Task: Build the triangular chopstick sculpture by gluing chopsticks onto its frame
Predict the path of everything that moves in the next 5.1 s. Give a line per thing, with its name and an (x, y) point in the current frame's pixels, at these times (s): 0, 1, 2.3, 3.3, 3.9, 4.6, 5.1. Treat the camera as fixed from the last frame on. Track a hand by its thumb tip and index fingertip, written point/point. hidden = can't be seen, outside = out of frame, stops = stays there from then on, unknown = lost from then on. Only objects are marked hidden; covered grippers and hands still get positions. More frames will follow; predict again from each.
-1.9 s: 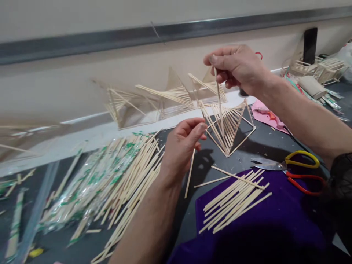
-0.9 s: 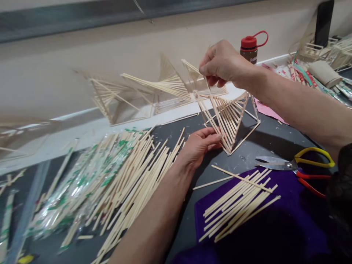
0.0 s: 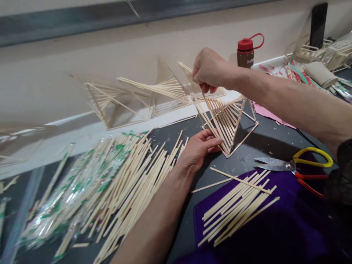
wooden chopstick: (212, 114) (209, 119) (210, 119) stops
right hand: (198, 83)/(199, 88) (201, 92)/(199, 95) (203, 96)/(201, 100) (203, 97)/(200, 102) stops

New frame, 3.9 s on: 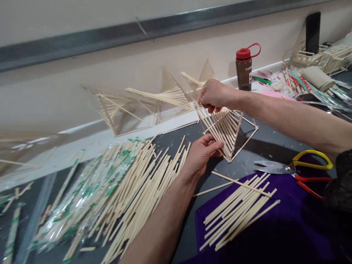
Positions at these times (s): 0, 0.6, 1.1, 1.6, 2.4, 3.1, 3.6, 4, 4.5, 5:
wooden chopstick: (212, 126) (212, 125) (212, 125) (211, 125) (210, 113) (278, 147) (287, 166) (288, 165) (283, 170) (269, 189)
wooden chopstick: (241, 183) (241, 183) (241, 183) (241, 183) (241, 183) (241, 183) (253, 186) (237, 169) (223, 171) (223, 167)
left hand: (228, 142)/(222, 141) (228, 142)/(222, 141) (227, 142)/(222, 141) (227, 142)/(222, 142) (225, 140)/(222, 140) (217, 154)/(218, 153) (233, 180)/(242, 177) (228, 182)/(228, 182) (225, 174)/(225, 170) (232, 168)/(226, 169)
right hand: (202, 103)/(202, 107) (204, 104)/(202, 107) (204, 106)/(201, 108) (204, 105)/(205, 109) (202, 92)/(206, 98) (290, 116)/(291, 118) (297, 131)/(298, 134) (297, 130)/(299, 134) (290, 137)/(291, 139) (271, 148)/(276, 152)

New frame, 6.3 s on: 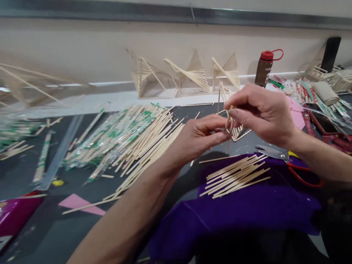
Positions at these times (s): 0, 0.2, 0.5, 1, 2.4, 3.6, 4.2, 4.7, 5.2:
wooden chopstick: (229, 131) (221, 125) (220, 127) (220, 122) (251, 164) (254, 167) stops
wooden chopstick: (225, 106) (218, 119) (218, 123) (219, 120) (220, 125) (241, 92) (235, 101) (231, 101) (230, 99)
left hand: (231, 134)/(234, 132) (226, 130)/(227, 135) (224, 135)/(229, 134) (224, 135)/(226, 139) (225, 128)/(224, 128) (222, 112)/(219, 112) (234, 114)/(231, 110) (235, 118)/(230, 119) (236, 116)/(232, 118)
right hand: (232, 108)/(227, 115) (218, 107)/(211, 106) (217, 105)/(212, 102) (221, 108)/(212, 104) (253, 136)/(257, 134) (239, 72)/(244, 77) (230, 84)/(232, 87) (227, 86)/(229, 89) (228, 89)/(225, 91)

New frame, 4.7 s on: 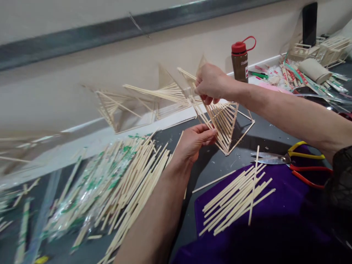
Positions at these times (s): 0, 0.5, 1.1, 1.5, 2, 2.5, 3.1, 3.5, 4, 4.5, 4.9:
wooden chopstick: (208, 114) (207, 113) (208, 121) (207, 122) (208, 122) (208, 123) (210, 123) (210, 123) (210, 122) (214, 106) (225, 123)
left hand: (221, 131)/(216, 132) (221, 129)/(218, 130) (221, 130)/(218, 132) (220, 129)/(218, 131) (221, 130)/(218, 132) (221, 130)/(217, 133) (230, 145)/(227, 138) (229, 144)/(228, 138) (229, 144)/(228, 138) (213, 177)/(215, 173) (210, 188)/(213, 189)
right hand: (200, 96)/(202, 100) (203, 99)/(200, 102) (202, 100)/(201, 105) (202, 103)/(200, 107) (203, 103)/(199, 107) (203, 103)/(200, 107) (203, 102)/(200, 108) (203, 103)/(198, 107) (202, 102)/(200, 107) (202, 82)/(204, 86) (215, 99)/(214, 105)

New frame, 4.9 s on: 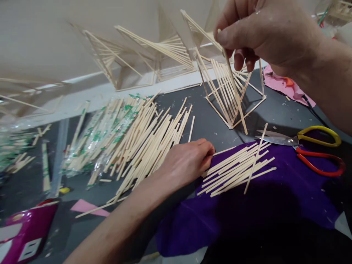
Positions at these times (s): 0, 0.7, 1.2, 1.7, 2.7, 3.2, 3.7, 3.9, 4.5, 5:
wooden chopstick: (234, 84) (244, 92) (247, 97) (244, 101) (186, 104) (191, 105) (213, 103) (211, 107) (198, 101) (201, 106)
wooden chopstick: hidden hidden hidden (218, 142) (149, 86) (150, 87) (168, 88) (178, 97) (195, 106) (199, 107)
thin wooden chopstick: (219, 153) (223, 145) (219, 145) stops
left hand: (208, 157)/(211, 159) (221, 153)/(222, 152) (226, 161)/(226, 165) (223, 147)/(222, 146) (154, 84)/(140, 86) (161, 86)/(152, 90) (176, 111)/(170, 98) (189, 113)/(186, 105) (206, 115)/(208, 115) (209, 118)/(212, 118)
right hand: (226, 46)/(224, 52) (238, 60)/(233, 62) (244, 63)/(237, 64) (237, 63)/(233, 63) (167, 78)/(167, 76) (170, 95)/(157, 93) (186, 76)/(188, 82) (181, 80)/(178, 79) (174, 72)/(172, 68) (185, 82)/(176, 78)

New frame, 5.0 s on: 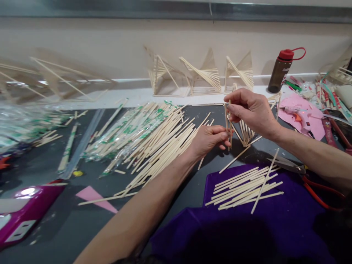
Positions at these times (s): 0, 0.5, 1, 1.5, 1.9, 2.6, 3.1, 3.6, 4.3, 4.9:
wooden chopstick: (230, 125) (231, 125) (253, 130) (261, 157) (253, 149) stops
wooden chopstick: (227, 125) (228, 125) (218, 117) (235, 129) (263, 135) (252, 106) (246, 107) (243, 107) (242, 110) (238, 111)
left hand: (233, 135)/(234, 135) (235, 135)/(235, 136) (226, 126)/(226, 127) (241, 138)/(240, 137) (264, 147)/(263, 150) (244, 122)/(240, 116) (250, 125)/(246, 123) (249, 126)/(242, 124) (249, 129)/(243, 127) (248, 130)/(242, 128)
right hand: (229, 108)/(223, 104) (228, 107)/(225, 106) (260, 106)/(269, 107) (283, 136)/(279, 137) (275, 111)/(270, 112) (250, 80)/(258, 81) (243, 82)/(245, 83) (239, 83)/(242, 83) (238, 89)/(240, 88) (234, 93)/(236, 91)

